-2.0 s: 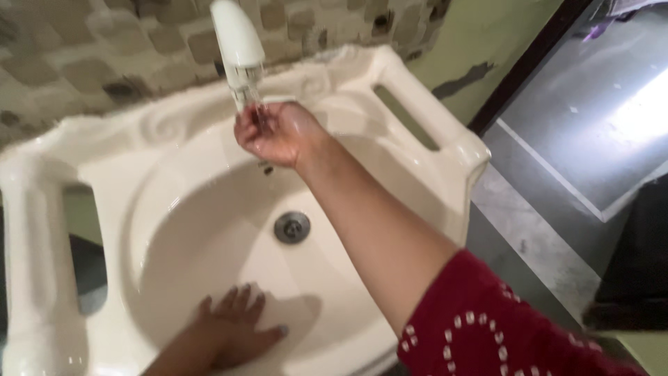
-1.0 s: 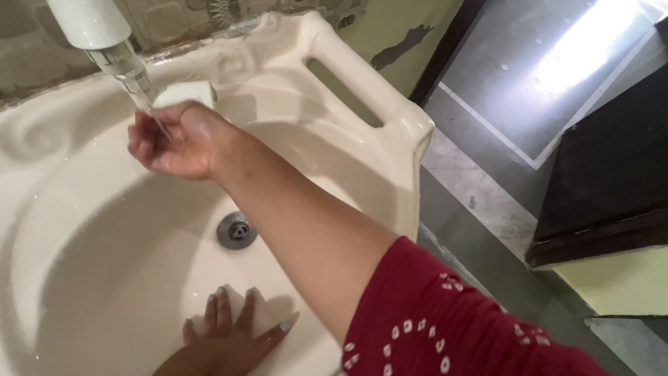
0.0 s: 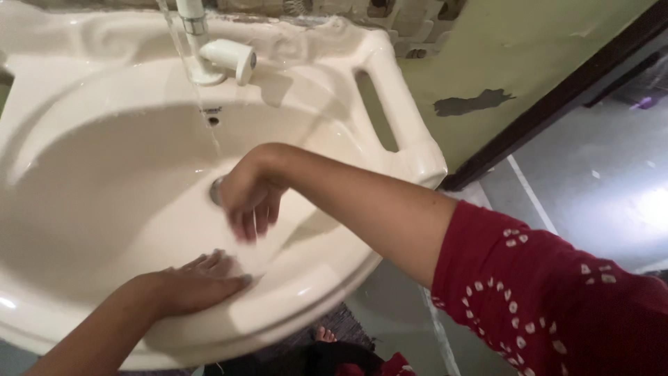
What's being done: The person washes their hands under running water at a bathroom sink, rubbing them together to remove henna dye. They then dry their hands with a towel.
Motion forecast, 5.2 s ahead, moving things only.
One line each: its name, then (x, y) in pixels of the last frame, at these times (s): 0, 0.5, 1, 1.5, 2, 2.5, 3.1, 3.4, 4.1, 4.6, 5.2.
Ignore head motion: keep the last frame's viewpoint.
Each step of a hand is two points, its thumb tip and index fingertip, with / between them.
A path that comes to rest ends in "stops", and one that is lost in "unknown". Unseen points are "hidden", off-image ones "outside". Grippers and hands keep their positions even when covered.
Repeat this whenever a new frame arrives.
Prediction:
left hand: (247, 278)/(231, 260) (282, 267)/(259, 254) (283, 268)/(260, 252) (292, 226)/(286, 217) (176, 68)/(181, 56) (209, 66)/(223, 65) (155, 62)/(167, 56) (167, 62)/(178, 60) (175, 18)/(197, 24) (164, 13)/(200, 22) (161, 34)/(210, 45)
right hand: (222, 217)/(228, 229) (196, 52)/(184, 47) (173, 71)/(178, 78) (207, 105)/(203, 114) (296, 129)/(285, 138) (314, 141)/(302, 148) (334, 138)/(330, 157) (334, 138)/(328, 154) (310, 114)/(300, 119) (222, 125)/(223, 79) (229, 104)/(240, 85)

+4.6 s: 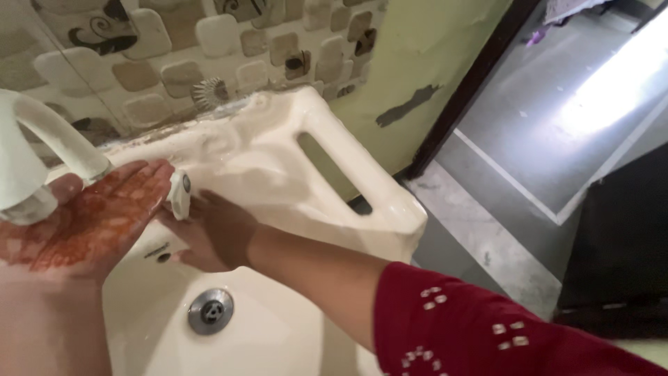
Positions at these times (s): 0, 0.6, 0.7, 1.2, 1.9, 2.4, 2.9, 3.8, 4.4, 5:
left hand: (68, 176)/(115, 163) (73, 202)/(135, 180) (71, 203)/(129, 178) (64, 195)/(121, 167) (83, 179)/(134, 159) (66, 192)/(121, 163) (73, 184)/(126, 160) (65, 186)/(129, 163) (55, 192)/(111, 178) (49, 196)/(104, 173)
right hand: (183, 256)/(165, 205) (181, 231)/(184, 201) (181, 228)/(187, 181) (184, 210)/(175, 163) (220, 210)/(213, 167) (209, 233)/(210, 184) (217, 236)/(208, 185) (257, 219)/(226, 169) (296, 222)/(254, 167) (232, 254)/(190, 231)

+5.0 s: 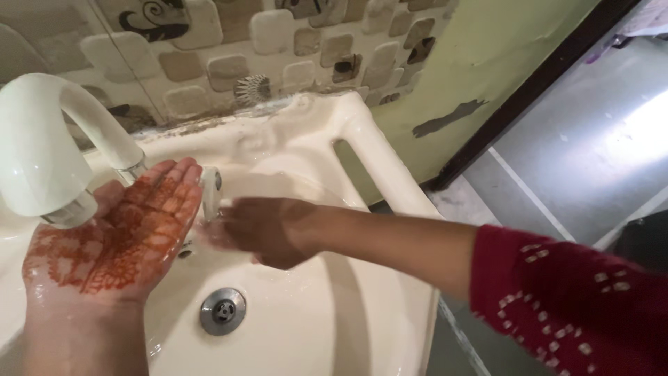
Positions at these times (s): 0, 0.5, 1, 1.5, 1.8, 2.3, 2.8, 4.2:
left hand: (79, 188)/(136, 167) (26, 150)/(138, 125) (22, 153)/(134, 115) (28, 167)/(125, 128) (31, 171)/(124, 132) (59, 174)/(140, 136) (70, 173)/(149, 143) (45, 184)/(58, 187)
right hand: (252, 263)/(213, 233) (292, 190)/(298, 135) (217, 202)/(207, 155) (216, 183)/(179, 162) (244, 167)/(247, 113) (326, 249)/(348, 183) (260, 240)/(248, 169) (118, 190)/(76, 181)

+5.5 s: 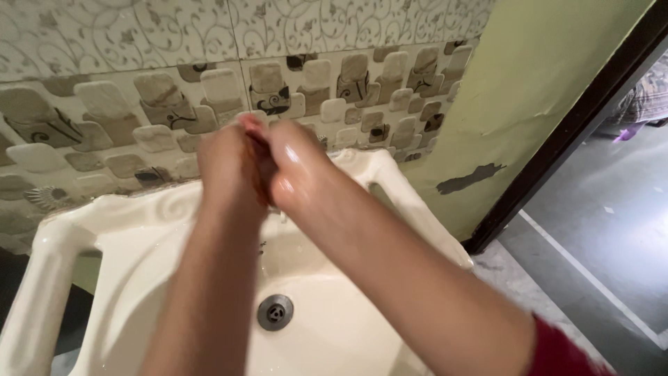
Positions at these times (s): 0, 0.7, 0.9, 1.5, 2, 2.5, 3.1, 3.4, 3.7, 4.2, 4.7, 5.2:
left hand: (249, 130)/(257, 124) (224, 119)/(243, 135) (218, 142)/(244, 148) (235, 209)/(243, 210) (251, 210)/(252, 212) (265, 228)/(244, 212) (237, 245)/(223, 216) (256, 243)/(246, 210) (189, 263)/(164, 235) (222, 234)/(178, 216) (230, 236)/(227, 214) (236, 223)/(248, 213)
right hand: (261, 133)/(250, 127) (222, 118)/(221, 136) (236, 147)/(224, 149) (251, 203)/(241, 208) (271, 190)/(262, 191) (263, 173)/(252, 174) (265, 160)/(229, 180) (257, 161)/(219, 187) (250, 161)/(211, 190) (250, 158)/(211, 188) (255, 177)/(233, 177) (237, 194)/(239, 205)

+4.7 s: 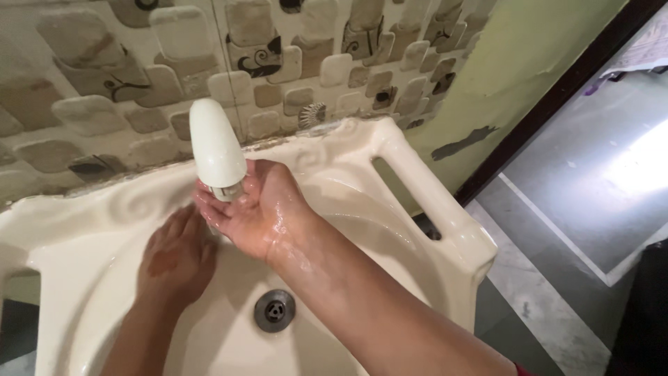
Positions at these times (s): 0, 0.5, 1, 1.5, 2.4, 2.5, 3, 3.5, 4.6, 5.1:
left hand: (214, 238)/(207, 211) (220, 222)/(234, 209) (222, 334)/(214, 345) outside outside outside/(187, 374) (231, 217)/(253, 210) (239, 195)/(244, 186) (468, 186)/(453, 195) (387, 171)/(388, 195)
right hand: (244, 169)/(214, 170) (220, 190)/(225, 205) (290, 325)/(295, 305) (405, 370)/(383, 303) outside outside/(239, 371) (243, 169)/(233, 188) (242, 172)/(238, 188) (464, 235)/(478, 204) (425, 226)/(432, 224)

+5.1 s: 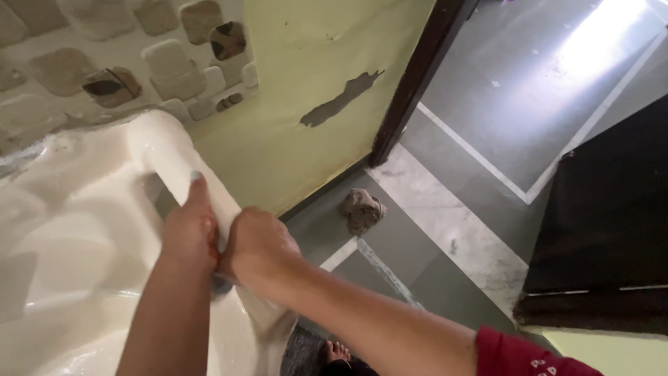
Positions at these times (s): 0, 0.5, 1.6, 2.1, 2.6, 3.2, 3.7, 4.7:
left hand: (196, 179)/(207, 210) (143, 157)/(168, 161) outside outside outside outside (277, 233)/(249, 206) (142, 183)/(159, 179)
right hand: (216, 269)/(242, 253) (154, 180)/(190, 174) outside outside outside (70, 366)/(77, 351) (248, 286)/(254, 240) (160, 165)/(182, 116)

